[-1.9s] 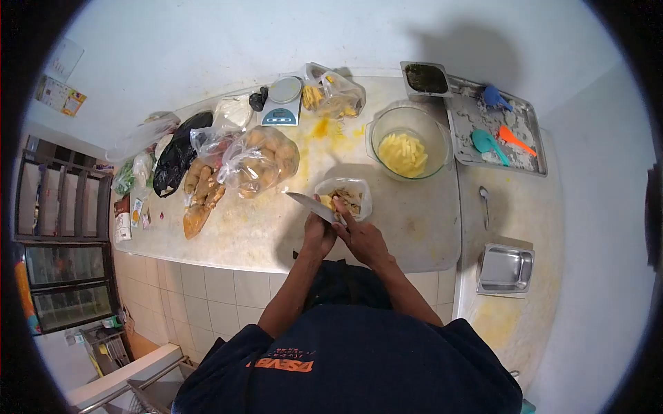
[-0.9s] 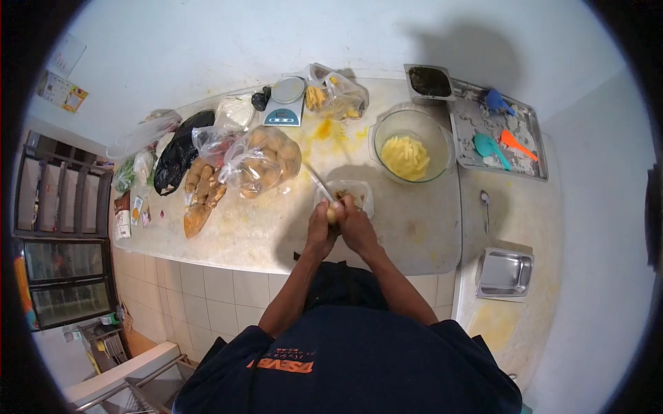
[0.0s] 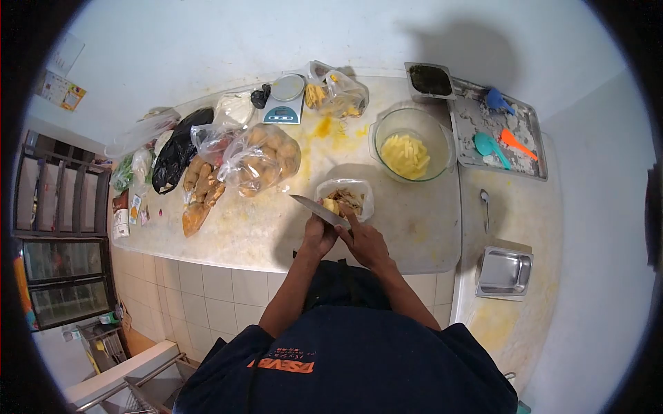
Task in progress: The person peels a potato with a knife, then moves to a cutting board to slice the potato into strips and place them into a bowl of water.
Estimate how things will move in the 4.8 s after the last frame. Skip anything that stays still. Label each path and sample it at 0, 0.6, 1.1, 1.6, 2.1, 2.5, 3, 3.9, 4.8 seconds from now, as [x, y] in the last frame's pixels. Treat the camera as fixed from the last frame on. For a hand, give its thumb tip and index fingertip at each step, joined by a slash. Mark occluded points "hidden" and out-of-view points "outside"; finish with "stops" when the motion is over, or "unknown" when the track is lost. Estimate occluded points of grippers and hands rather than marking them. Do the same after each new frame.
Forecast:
kitchen knife with black handle: [324, 213] [326, 211] [326, 210] [324, 212] [323, 215] [321, 210] [322, 196] [327, 189] [343, 191]
right hand: [338, 229]/[345, 204] [341, 226]/[347, 201] [341, 225]/[345, 202] [341, 228]/[346, 204] [337, 232]/[343, 206] [336, 228]/[342, 205] [336, 217]/[344, 207] [342, 210]/[343, 203] [353, 213]/[359, 206]

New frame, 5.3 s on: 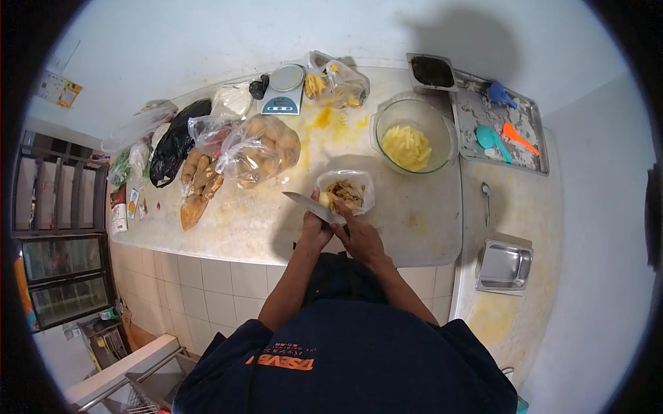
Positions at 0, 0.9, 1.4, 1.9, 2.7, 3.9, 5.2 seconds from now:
kitchen knife with black handle: [317, 208] [317, 198] [325, 184] [321, 203] [317, 198] [320, 201] [334, 177]
right hand: [334, 226]/[340, 201] [333, 216]/[339, 200] [341, 202]/[346, 194] [336, 220]/[343, 197] [333, 217]/[338, 197] [337, 219]/[342, 194] [351, 197]/[356, 182]

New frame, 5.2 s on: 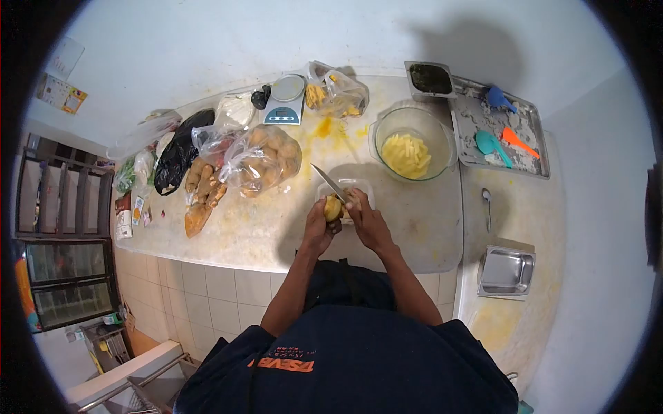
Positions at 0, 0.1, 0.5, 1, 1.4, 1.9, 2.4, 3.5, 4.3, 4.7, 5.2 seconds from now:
kitchen knife with black handle: [334, 186] [330, 195] [325, 209] [334, 190] [326, 204] [345, 177] [324, 218] [320, 208] [317, 210] [321, 207] [342, 179]
right hand: [350, 205]/[355, 191] [347, 214]/[352, 195] [341, 226]/[343, 202] [350, 209]/[353, 196] [343, 222]/[344, 201] [359, 201]/[361, 192] [340, 232]/[347, 210] [334, 226]/[341, 207] [335, 226]/[339, 203] [338, 225]/[340, 204] [359, 202]/[360, 193]

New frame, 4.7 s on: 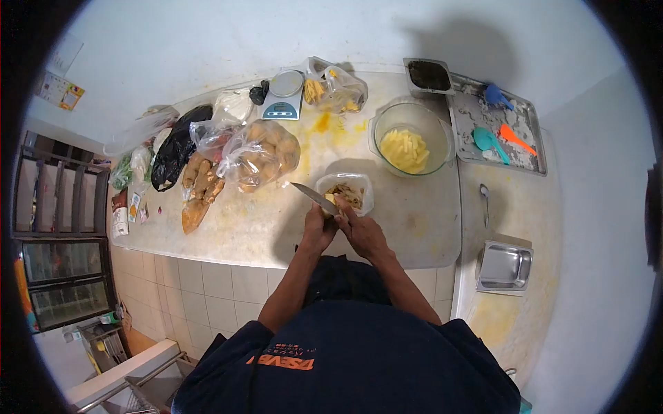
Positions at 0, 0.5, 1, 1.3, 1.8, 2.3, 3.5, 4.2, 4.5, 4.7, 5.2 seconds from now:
kitchen knife with black handle: [321, 201] [341, 173] [320, 206] [318, 208] [321, 187] [320, 202] [318, 193] [333, 178] [318, 196] [317, 195] [336, 184]
right hand: [338, 218]/[340, 197] [359, 195]/[360, 187] [338, 223]/[343, 198] [335, 225]/[339, 200] [335, 201]/[341, 194] [338, 220]/[342, 198] [336, 212]/[338, 200] [349, 198]/[355, 186] [335, 214]/[339, 193] [332, 215]/[336, 195] [343, 196]/[343, 192]

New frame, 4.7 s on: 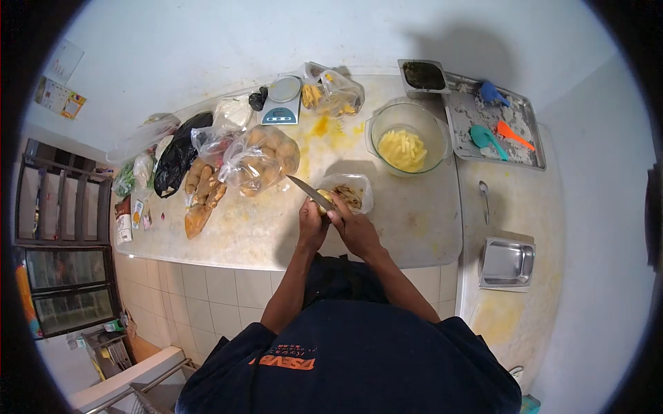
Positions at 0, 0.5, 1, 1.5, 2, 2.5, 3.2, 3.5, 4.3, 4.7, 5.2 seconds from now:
kitchen knife with black handle: [316, 196] [335, 185] [337, 182] [321, 195] [325, 186] [326, 184] [325, 190] [328, 185] [337, 187] [333, 193] [330, 190]
potato: [322, 201] [327, 202] [324, 199] [325, 200] [327, 202] [329, 202] [328, 202] [332, 206] [317, 202] [313, 203] [309, 204]
left hand: [315, 199]/[326, 195] [325, 198]/[333, 193] [337, 202]/[324, 188] [336, 206]/[326, 193] [338, 207]/[327, 190] [343, 207]/[329, 189] [343, 208]/[327, 189] [348, 212]/[334, 191] [331, 208]/[312, 192] [327, 210]/[308, 195] [323, 211]/[305, 196]
right hand: [332, 214]/[335, 195] [342, 195]/[342, 192] [349, 208]/[353, 192] [337, 212]/[341, 191] [339, 205]/[344, 198] [348, 202]/[347, 191] [347, 207]/[345, 192] [349, 206]/[347, 195] [346, 209]/[356, 197] [342, 213]/[353, 197] [337, 209]/[357, 191]

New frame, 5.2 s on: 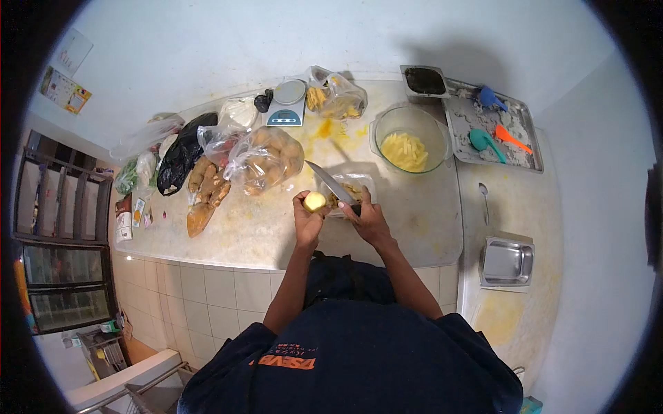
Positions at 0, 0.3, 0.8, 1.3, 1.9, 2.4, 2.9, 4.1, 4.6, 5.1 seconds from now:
kitchen knife with black handle: [336, 187] [338, 185] [377, 212] [474, 275] [523, 329] [523, 325] [506, 344] [487, 326] stops
potato: [315, 201] [316, 200] [347, 210] [443, 259] [489, 314] [486, 318] stops
left hand: [328, 208]/[311, 193] [324, 203]/[315, 190] [345, 210]/[346, 202] [451, 261]/[444, 251] [493, 321]/[489, 308] [488, 324]/[487, 311] stops
right hand: [343, 205]/[362, 189] [347, 210]/[363, 187] [383, 237]/[397, 226] [466, 293]/[467, 291] [512, 338]/[511, 340] [513, 336]/[513, 338] [500, 351]/[498, 350] [478, 344]/[477, 347] stops

